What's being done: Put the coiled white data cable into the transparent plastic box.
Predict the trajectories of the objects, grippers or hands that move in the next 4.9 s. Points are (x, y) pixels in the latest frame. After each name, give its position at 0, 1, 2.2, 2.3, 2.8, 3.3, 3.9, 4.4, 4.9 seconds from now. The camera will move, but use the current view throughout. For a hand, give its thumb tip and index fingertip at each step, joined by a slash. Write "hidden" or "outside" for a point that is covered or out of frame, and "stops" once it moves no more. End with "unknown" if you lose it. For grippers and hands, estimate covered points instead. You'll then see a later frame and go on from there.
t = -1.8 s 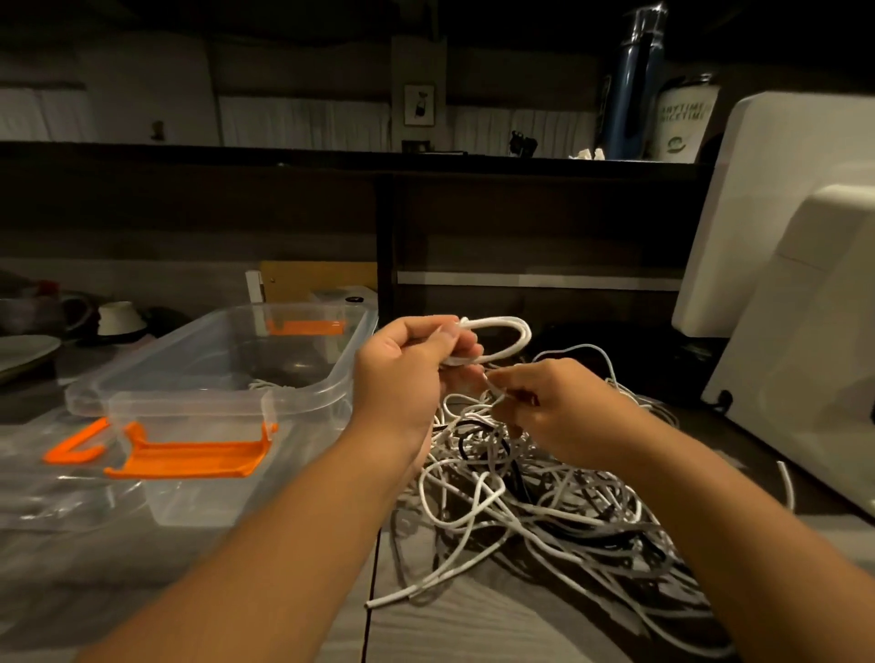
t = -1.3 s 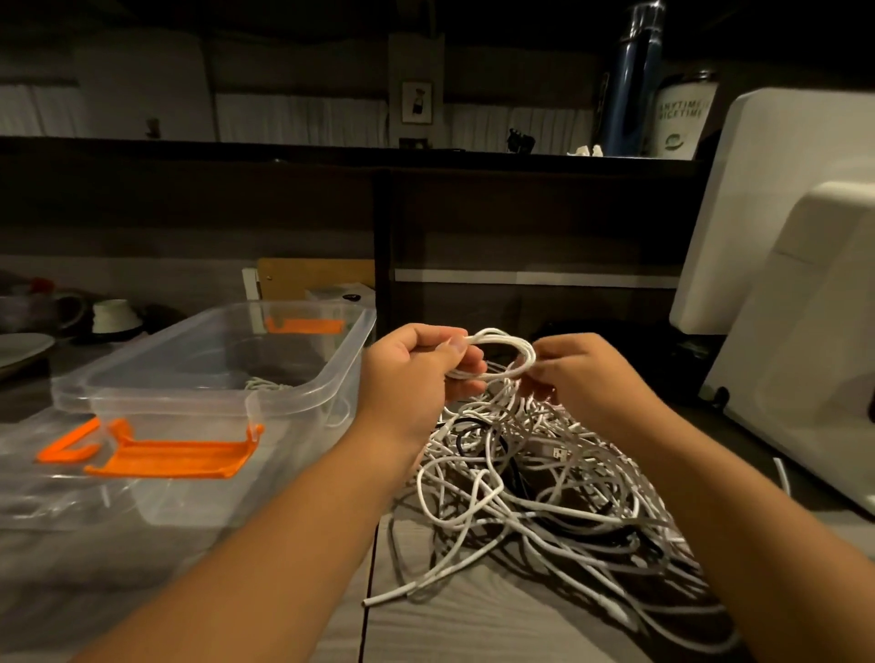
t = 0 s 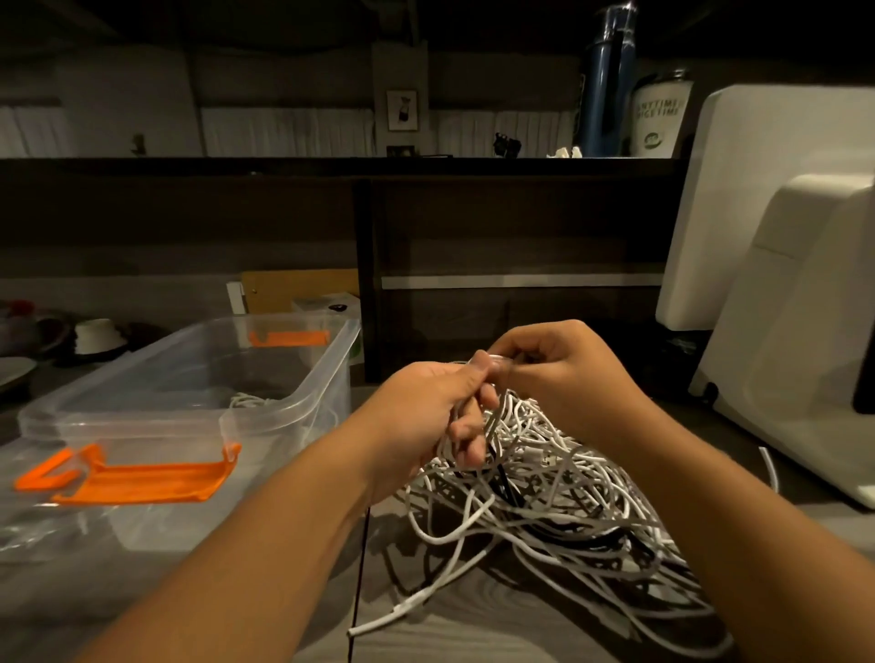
coiled white data cable: (481, 372) (453, 352) (426, 346) (434, 351) (479, 360) (468, 364) (436, 315) (444, 347) (472, 380)
left hand: (483, 352)/(493, 403) (432, 293)/(496, 331) (520, 374)/(461, 304) (524, 383)/(471, 322) (491, 360)/(487, 385) (443, 332)/(492, 363) (496, 314)/(482, 302) (520, 372)/(481, 333) (499, 384)/(487, 412)
right hand: (476, 363)/(478, 378) (464, 389)/(445, 409) (481, 420)/(473, 429) (493, 416)/(485, 426) (492, 353)/(513, 360) (513, 330)/(540, 370) (454, 421)/(457, 418) (499, 402)/(492, 414) (478, 377)/(488, 376)

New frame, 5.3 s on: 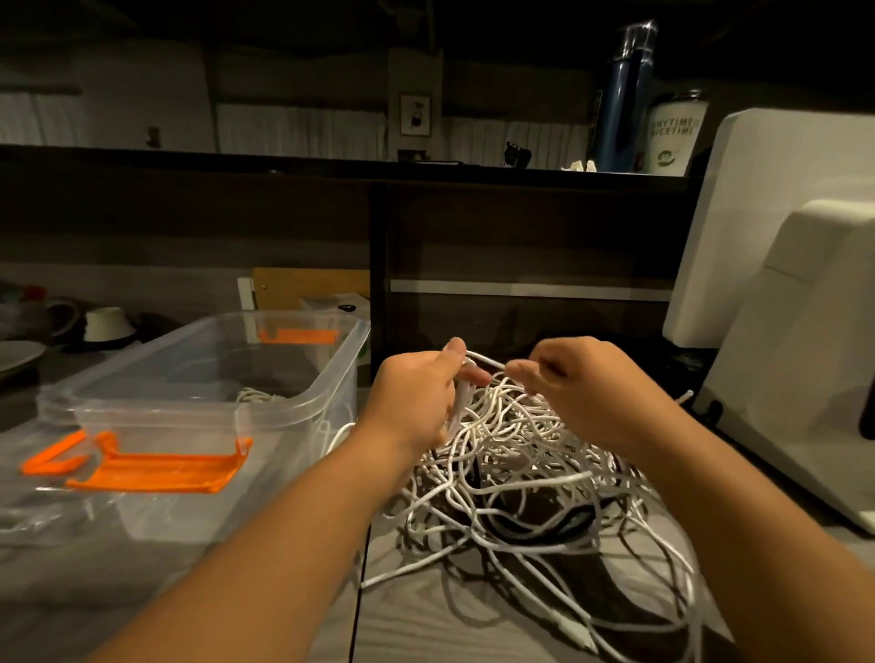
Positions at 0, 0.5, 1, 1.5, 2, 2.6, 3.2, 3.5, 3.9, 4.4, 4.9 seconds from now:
coiled white data cable: (465, 383) (449, 318) (418, 335) (490, 366) (486, 366) (475, 368) (470, 361) (510, 381) (461, 357) (450, 368) (469, 374)
left hand: (452, 337)/(483, 379) (506, 312)/(491, 310) (509, 375)/(448, 313) (505, 369)/(501, 395) (481, 364)/(497, 402) (476, 358)/(463, 361) (435, 332)/(445, 343) (470, 346)/(463, 364) (411, 330)/(417, 341) (415, 337)/(422, 353) (448, 332)/(454, 350)
right hand: (499, 364)/(525, 397) (462, 418)/(471, 433) (484, 394)/(484, 421) (517, 337)/(518, 348) (527, 357)/(521, 361) (471, 377)/(494, 404) (489, 345)/(482, 381) (526, 321)/(514, 345) (451, 405)/(444, 421) (465, 379)/(459, 396) (492, 353)/(486, 363)

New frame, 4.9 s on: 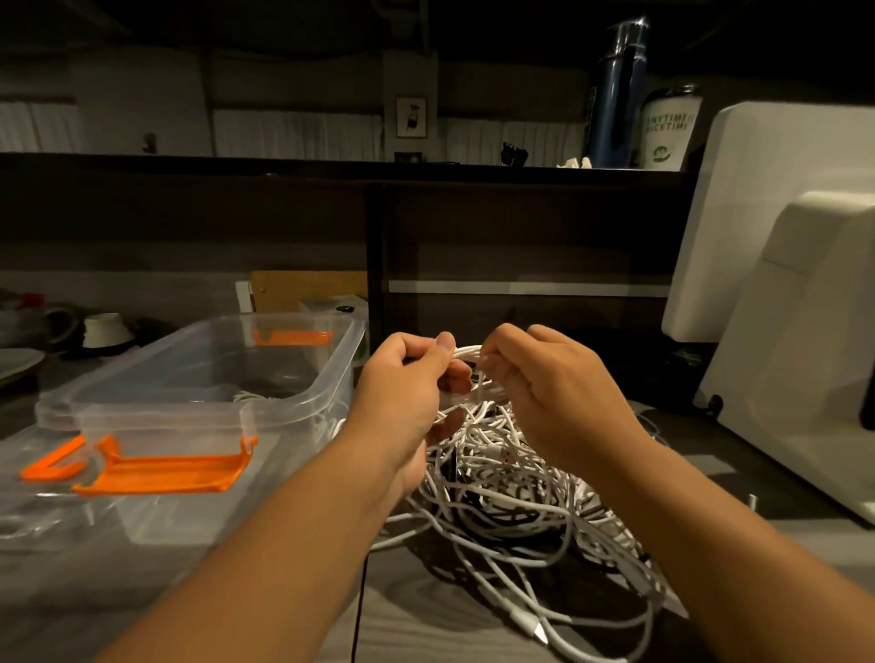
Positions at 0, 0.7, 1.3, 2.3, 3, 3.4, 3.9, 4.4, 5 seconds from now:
coiled white data cable: (468, 372) (501, 396) (514, 371) (486, 389) (519, 380) (472, 353) (469, 365) (475, 360) (473, 357)
left hand: (446, 330)/(452, 348) (507, 419)/(510, 392) (495, 387)/(488, 368) (461, 406)/(504, 389) (501, 398)/(506, 374) (466, 369)/(464, 349) (458, 381)/(468, 374) (474, 378)/(476, 367) (473, 372)/(471, 360)
right hand: (490, 350)/(484, 361) (508, 339)/(506, 370) (506, 365)/(507, 390) (484, 379)/(498, 381) (501, 356)/(512, 386) (486, 379)/(468, 390) (486, 365)/(482, 368) (490, 347)/(506, 341) (488, 357)/(486, 346)

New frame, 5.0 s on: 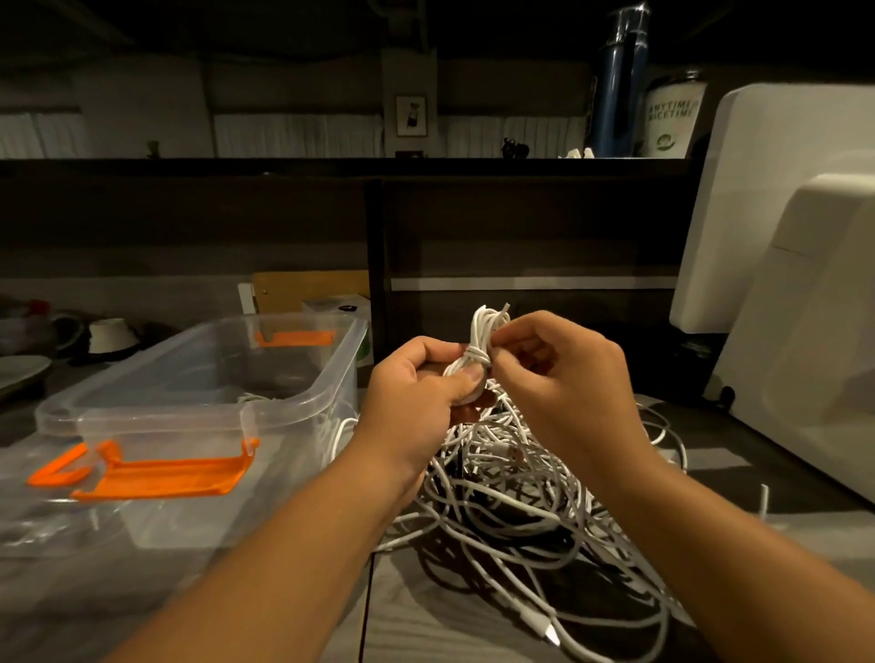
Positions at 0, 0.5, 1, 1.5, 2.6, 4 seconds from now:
coiled white data cable: (476, 353) (465, 347) (469, 358) (471, 364) (469, 362) (466, 371)
left hand: (477, 368)/(474, 356) (466, 362)/(465, 351) (474, 377)/(471, 321) (476, 381)/(458, 357) (468, 380)/(452, 343) (468, 386)/(460, 366)
right hand: (491, 352)/(490, 341) (484, 355)/(472, 327) (463, 400)/(439, 345) (471, 406)/(445, 364) (458, 384)/(466, 365) (481, 372)/(472, 360)

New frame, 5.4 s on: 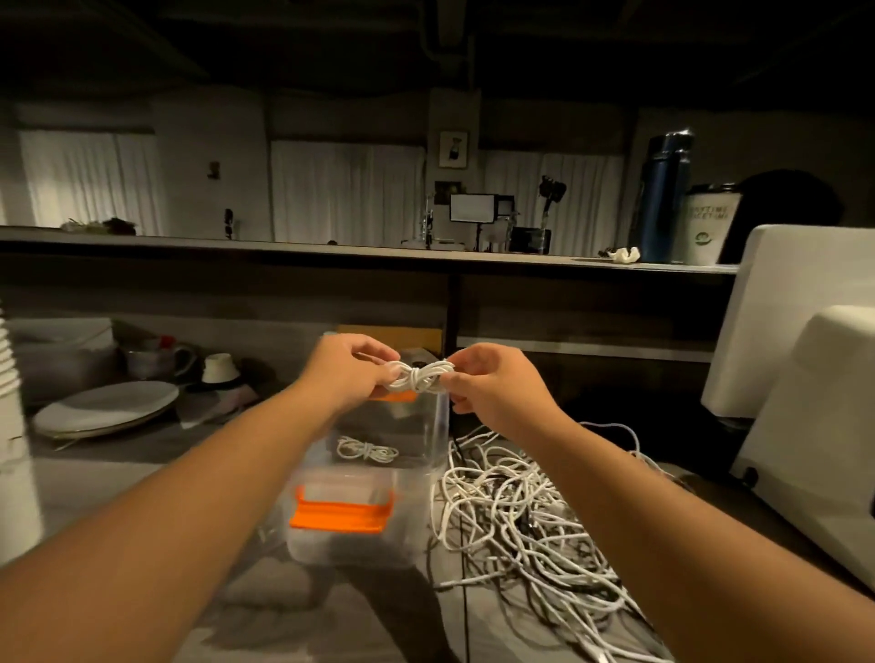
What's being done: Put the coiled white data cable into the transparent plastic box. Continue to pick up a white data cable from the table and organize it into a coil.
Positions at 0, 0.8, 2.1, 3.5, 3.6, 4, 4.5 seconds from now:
coiled white data cable: (417, 376) (345, 476) stops
loose white data cable: hidden hidden (550, 457) (567, 414) (568, 412) (500, 385) (536, 402)
left hand: (395, 376)/(395, 366) (353, 401)/(358, 392) (533, 447)/(555, 449) (579, 463)/(579, 455) (569, 456)/(573, 461) (505, 399)/(524, 413) (533, 409)/(553, 437)
right hand: (440, 372)/(444, 366) (409, 402)/(394, 401) (554, 449)/(548, 453) (593, 415)/(587, 420) (592, 414)/(583, 412) (519, 471)/(509, 437) (515, 471)/(509, 484)

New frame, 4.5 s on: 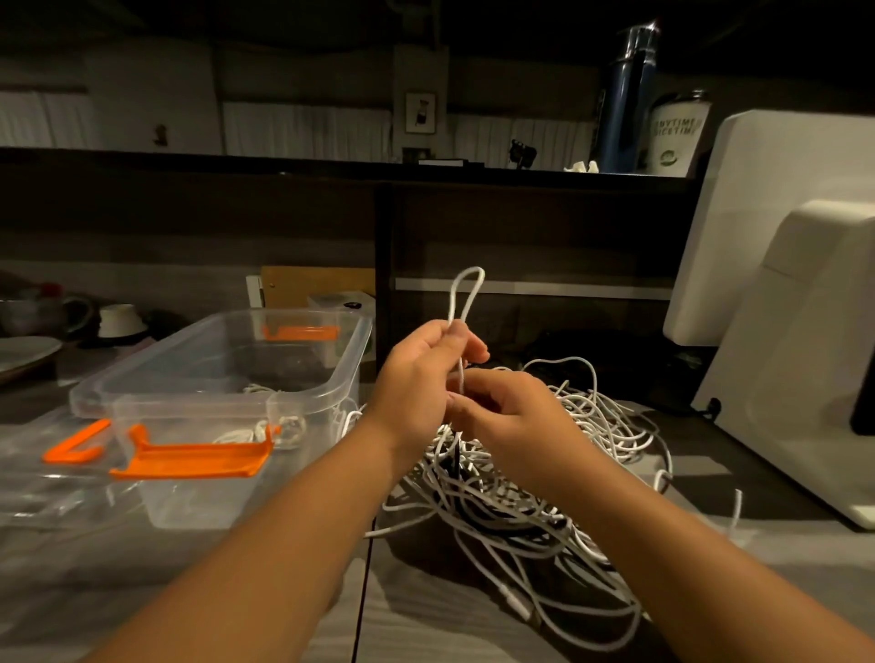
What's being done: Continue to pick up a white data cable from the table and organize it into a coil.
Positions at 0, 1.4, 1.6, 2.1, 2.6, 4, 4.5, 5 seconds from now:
loose white data cable: (462, 312) (514, 332) (476, 280) (479, 338) (489, 336) (458, 298) (465, 319) (538, 315)
left hand: (458, 321)/(484, 356) (499, 339)/(492, 391) (448, 302)/(468, 346) (413, 290)/(441, 326) (481, 354)/(488, 380) (453, 323)/(462, 342) (441, 317)/(463, 362) (513, 404)/(518, 390)
right hand: (437, 397)/(429, 414) (543, 331)/(535, 315) (509, 362)/(488, 339) (489, 374)/(478, 398) (516, 355)/(497, 333) (487, 376)/(476, 398) (494, 389)/(469, 369) (533, 318)/(521, 319)

